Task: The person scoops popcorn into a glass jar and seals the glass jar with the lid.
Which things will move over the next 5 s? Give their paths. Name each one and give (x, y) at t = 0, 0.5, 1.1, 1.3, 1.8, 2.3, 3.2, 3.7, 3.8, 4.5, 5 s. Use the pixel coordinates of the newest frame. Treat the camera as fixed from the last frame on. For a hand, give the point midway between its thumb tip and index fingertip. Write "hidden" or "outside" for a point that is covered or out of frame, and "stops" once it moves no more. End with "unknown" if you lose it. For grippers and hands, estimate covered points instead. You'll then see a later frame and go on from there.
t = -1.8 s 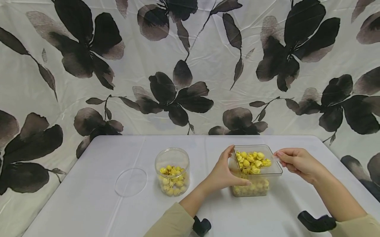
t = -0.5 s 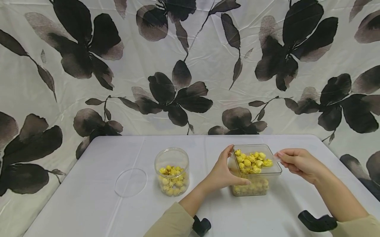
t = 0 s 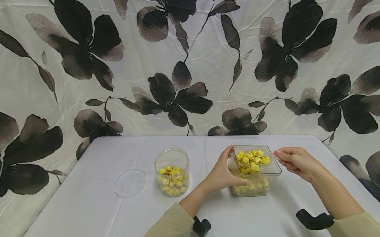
right hand: (268, 153) (270, 154) (270, 153) (270, 153) (272, 154) (272, 154) (270, 155) (273, 154) (273, 154) (275, 152) (275, 150)

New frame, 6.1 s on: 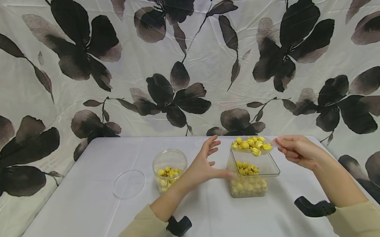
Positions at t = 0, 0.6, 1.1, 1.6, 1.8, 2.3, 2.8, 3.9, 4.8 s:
clear plastic scoop: (254, 145) (245, 143) (231, 141) (216, 143) (209, 144) (193, 150) (185, 153) (184, 150) (203, 142)
left hand: (218, 151) (193, 146) (165, 149) (157, 157) (157, 160) (162, 166) stops
right hand: (267, 142) (258, 138) (244, 135) (229, 136) (222, 137) (205, 140) (195, 142) (193, 138) (215, 134)

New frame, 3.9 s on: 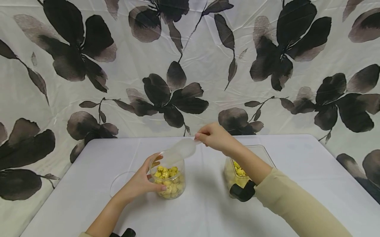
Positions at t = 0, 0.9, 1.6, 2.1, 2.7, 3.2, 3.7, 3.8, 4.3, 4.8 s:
clear plastic scoop: (181, 150) (200, 142) (216, 137) (226, 139) (242, 139) (256, 140) (262, 147) (262, 147) (257, 157) (249, 163)
left hand: (159, 168) (158, 167) (154, 162) (152, 157) (159, 149) (171, 147) (197, 156) (207, 161) (228, 162) (231, 161)
right hand: (190, 138) (212, 134) (229, 130) (239, 133) (255, 135) (269, 136) (275, 137) (274, 138) (263, 147) (248, 156)

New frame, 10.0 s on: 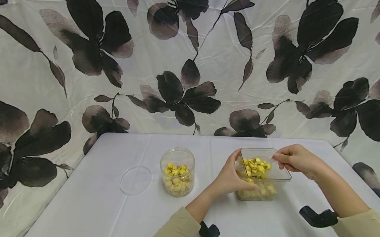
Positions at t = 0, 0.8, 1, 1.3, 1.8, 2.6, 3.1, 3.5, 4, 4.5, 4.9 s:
clear plastic scoop: (260, 167) (257, 161) (258, 162) (262, 167) (264, 170) (265, 170) (265, 166) (263, 165) (267, 169) stops
right hand: (265, 157) (265, 153) (266, 154) (271, 158) (275, 161) (275, 161) (276, 159) (275, 158) (278, 162) stops

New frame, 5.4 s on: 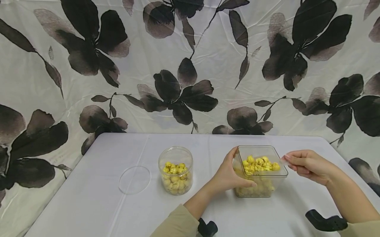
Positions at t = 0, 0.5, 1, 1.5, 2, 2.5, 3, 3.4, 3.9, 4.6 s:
clear plastic scoop: (264, 165) (263, 163) (263, 160) (263, 159) (265, 156) (266, 153) (266, 151) (266, 150) (264, 147) (259, 143)
left hand: (239, 162) (239, 162) (239, 162) (240, 163) (239, 163) (239, 163) (237, 163) (233, 161) (225, 154) (205, 145)
right hand: (277, 160) (277, 157) (277, 156) (278, 156) (279, 154) (280, 151) (281, 149) (281, 147) (279, 144) (274, 140)

